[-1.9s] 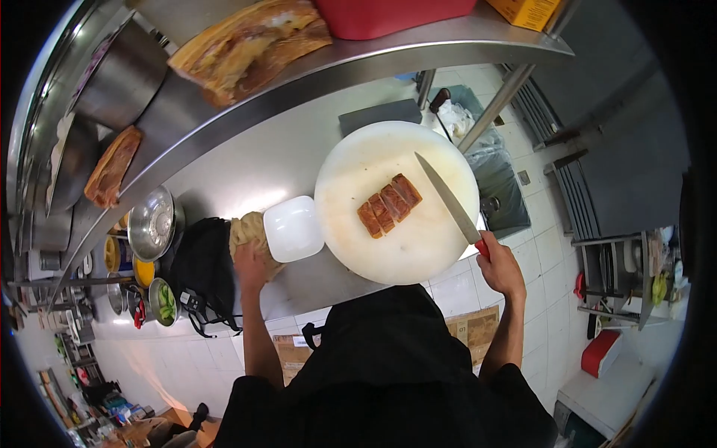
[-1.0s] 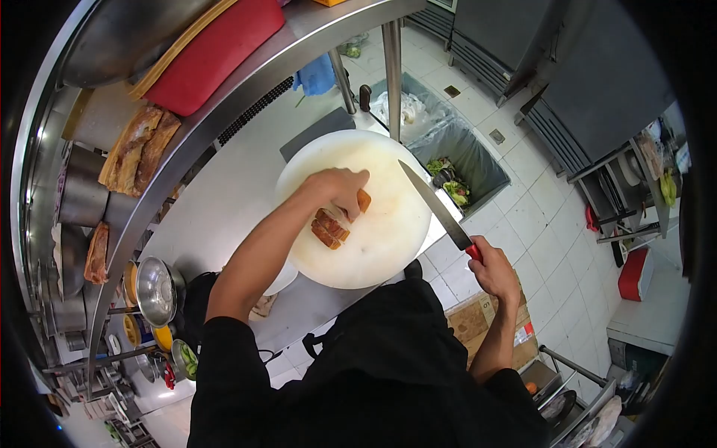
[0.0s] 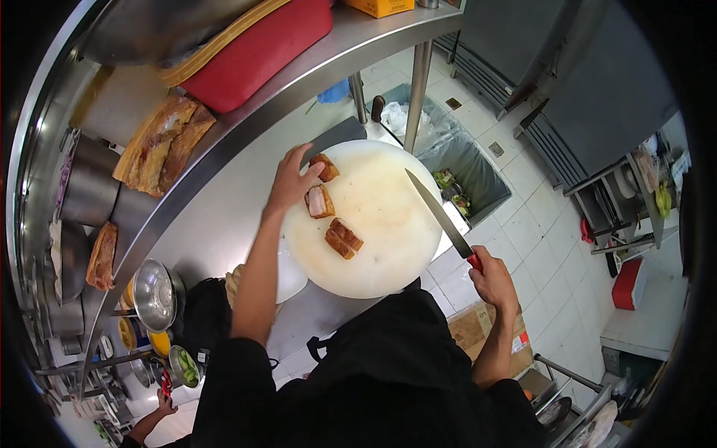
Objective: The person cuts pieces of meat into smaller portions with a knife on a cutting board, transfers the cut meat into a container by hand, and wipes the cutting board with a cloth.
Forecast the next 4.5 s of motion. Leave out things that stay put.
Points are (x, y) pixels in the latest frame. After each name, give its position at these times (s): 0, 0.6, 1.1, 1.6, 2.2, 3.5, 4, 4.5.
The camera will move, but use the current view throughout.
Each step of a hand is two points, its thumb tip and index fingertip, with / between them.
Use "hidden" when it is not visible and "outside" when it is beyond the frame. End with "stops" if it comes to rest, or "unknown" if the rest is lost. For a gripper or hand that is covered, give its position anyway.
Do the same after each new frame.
chef's knife with red handle: (448, 226) (439, 223) (445, 223) (458, 222) (458, 221) (452, 213) stops
pink pork belly piece: (347, 234) (347, 234) (371, 231) (387, 211) (394, 212) stops
pink pork belly piece: (339, 243) (339, 243) hidden hidden hidden (354, 254) (328, 248) (328, 248)
left hand: (320, 170)/(309, 141) (334, 181)/(334, 142) (356, 236)/(370, 226) (379, 243)/(390, 217) (387, 228)/(401, 194) (346, 248)/(339, 206) (391, 222)/(368, 196) (304, 286)/(274, 275)
right hand: (474, 270)/(473, 251) (466, 265)/(464, 245) (472, 264)/(470, 244) (480, 267)/(480, 247) (480, 266)/(479, 247) (480, 255)/(477, 235) (484, 241)/(471, 227) (479, 241)/(469, 229)

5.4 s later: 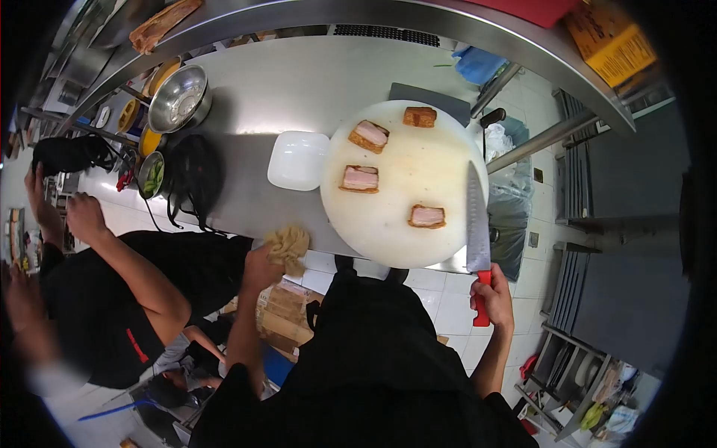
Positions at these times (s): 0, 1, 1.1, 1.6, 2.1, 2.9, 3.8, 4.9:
chef's knife with red handle: (478, 242) (474, 249) (478, 253) (443, 253) (438, 228) (433, 212) (433, 216) (442, 243)
crumpled beige cloth: (288, 248) (288, 207) stops
left hand: (273, 256)/(269, 237) (419, 236)/(431, 206) (415, 238)/(423, 210) (420, 228)/(421, 225) (422, 228)/(422, 224) (332, 210)/(330, 199) (473, 197)/(492, 185) (401, 226)/(405, 222)
right hand: (477, 287)/(477, 271) (472, 289)/(472, 273) (471, 295)/(472, 281) (443, 316)/(453, 301) (439, 278)/(446, 273) (433, 256)/(442, 255) (433, 251)/(441, 248) (437, 295)/(447, 296)

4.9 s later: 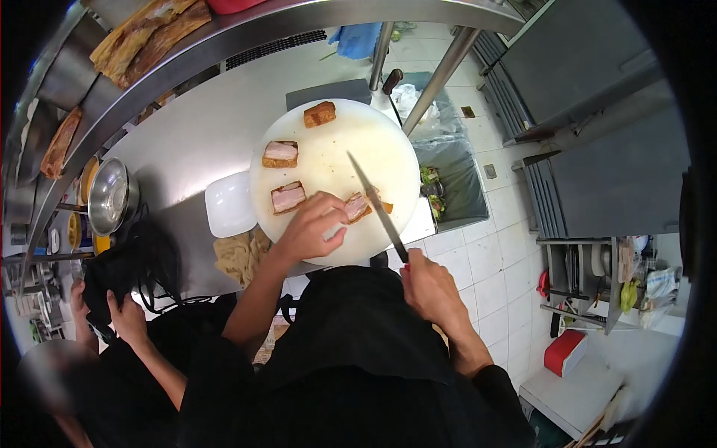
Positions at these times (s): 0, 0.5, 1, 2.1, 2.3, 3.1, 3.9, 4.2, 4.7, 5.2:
chef's knife with red handle: (385, 221) (375, 230) (358, 192) (366, 227) (354, 207) (427, 205) (452, 255) (447, 260) (438, 269) (441, 274)
left hand: (341, 223)/(341, 219) (353, 217)/(353, 215) (351, 218)/(351, 215) (347, 222)/(350, 217) (347, 222)/(349, 219) (273, 255)/(271, 243) (377, 193)/(376, 181) (358, 190)/(366, 184) (372, 191)/(376, 188) (375, 216)/(380, 206)
right hand: (404, 270)/(415, 266) (398, 273)/(403, 267) (372, 228)/(382, 224) (385, 270)/(394, 268) (372, 251)/(382, 248) (433, 248)/(439, 248) (462, 284)/(468, 289) (458, 290)/(464, 296) (456, 299)/(463, 300) (457, 304)/(467, 300)

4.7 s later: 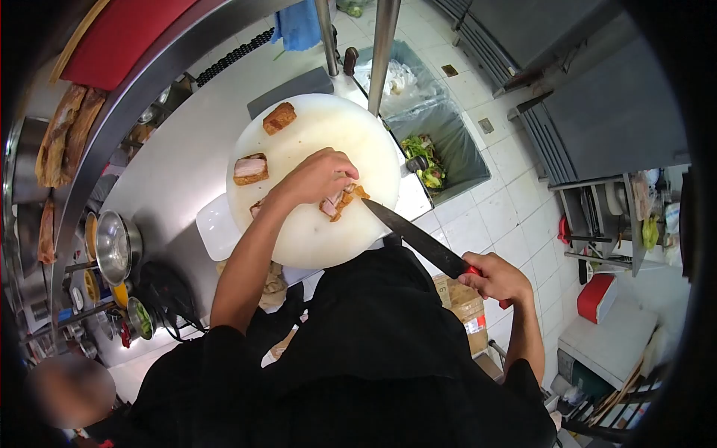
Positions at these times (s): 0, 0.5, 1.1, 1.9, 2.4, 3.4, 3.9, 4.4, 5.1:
chef's knife with red handle: (435, 251) (439, 255) (443, 237) (439, 243) (437, 245) (421, 225) (415, 218) (412, 222) (419, 186)
pink pork belly piece: (339, 200) (354, 200) (340, 205) (342, 203) (348, 197) (342, 188) (342, 188) (342, 188) (351, 154)
left hand: (347, 184)/(352, 179) (358, 208)/(360, 196) (347, 188)/(351, 187) (341, 194)/(352, 188) (353, 208)/(354, 191) (350, 191)/(349, 173) (357, 200)/(334, 172) (353, 190)/(336, 178) (364, 157)/(347, 140)
right hand: (460, 280)/(468, 278) (462, 285)/(472, 278) (469, 268)/(477, 264) (463, 269)/(473, 268) (462, 271)/(469, 268) (452, 256)/(460, 248) (450, 249)/(458, 242) (440, 252)/(450, 243) (451, 218)/(460, 211)

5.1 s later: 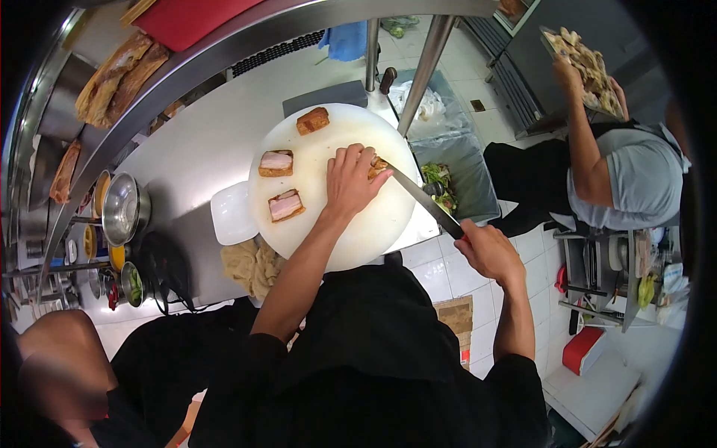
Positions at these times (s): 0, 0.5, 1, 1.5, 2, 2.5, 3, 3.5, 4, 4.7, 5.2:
chef's knife with red handle: (434, 209) (429, 209) (428, 210) (434, 198) (412, 210) (355, 229) (340, 223) (336, 216) (337, 217) (363, 204) (340, 237)
pink pork belly piece: (286, 205) (286, 205) (286, 205) (286, 205) (310, 210) (319, 218) (318, 218) (315, 221) (310, 226) (311, 221) (317, 218)
left hand: (386, 173)/(374, 154) (380, 165)/(370, 159) (372, 186)/(351, 159) (366, 185)/(344, 154) (320, 225)/(299, 198) (325, 234)/(320, 225) (320, 231)/(320, 226) (321, 241)/(317, 231) (264, 280)/(253, 272) (322, 232)/(303, 213) (319, 239)/(317, 235)
right hand: (458, 244)/(468, 240) (452, 245)/(462, 239) (449, 246)/(460, 241) (460, 238)/(471, 234) (431, 251)/(439, 240) (394, 258)/(397, 252) (376, 249)/(377, 239) (364, 239)/(371, 230) (372, 251)/(379, 242) (394, 245)/(401, 236) (374, 268)/(382, 260)

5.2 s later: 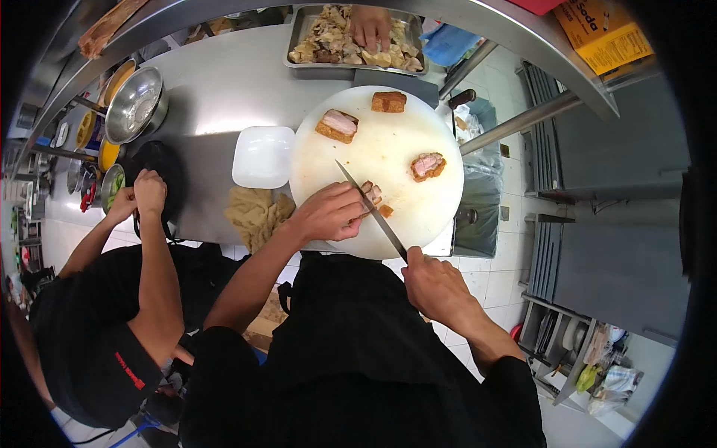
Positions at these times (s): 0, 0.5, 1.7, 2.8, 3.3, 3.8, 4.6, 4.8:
chef's knife with red handle: (385, 227) (371, 190) (354, 203) (446, 231) (456, 255) (449, 256) (442, 251) (439, 250)
left hand: (353, 219)/(357, 215) (346, 223)/(348, 217) (343, 221)/(351, 215) (368, 222)/(353, 180) (389, 222)/(387, 185) (377, 203)/(380, 185) (383, 211)/(360, 158) (379, 211)/(366, 168)
right hand: (408, 270)/(418, 265) (390, 236)/(399, 233) (375, 246)/(381, 241) (453, 272)/(463, 267) (466, 293)/(477, 292) (461, 294)/(471, 294) (456, 286)/(466, 283) (454, 286)/(464, 282)

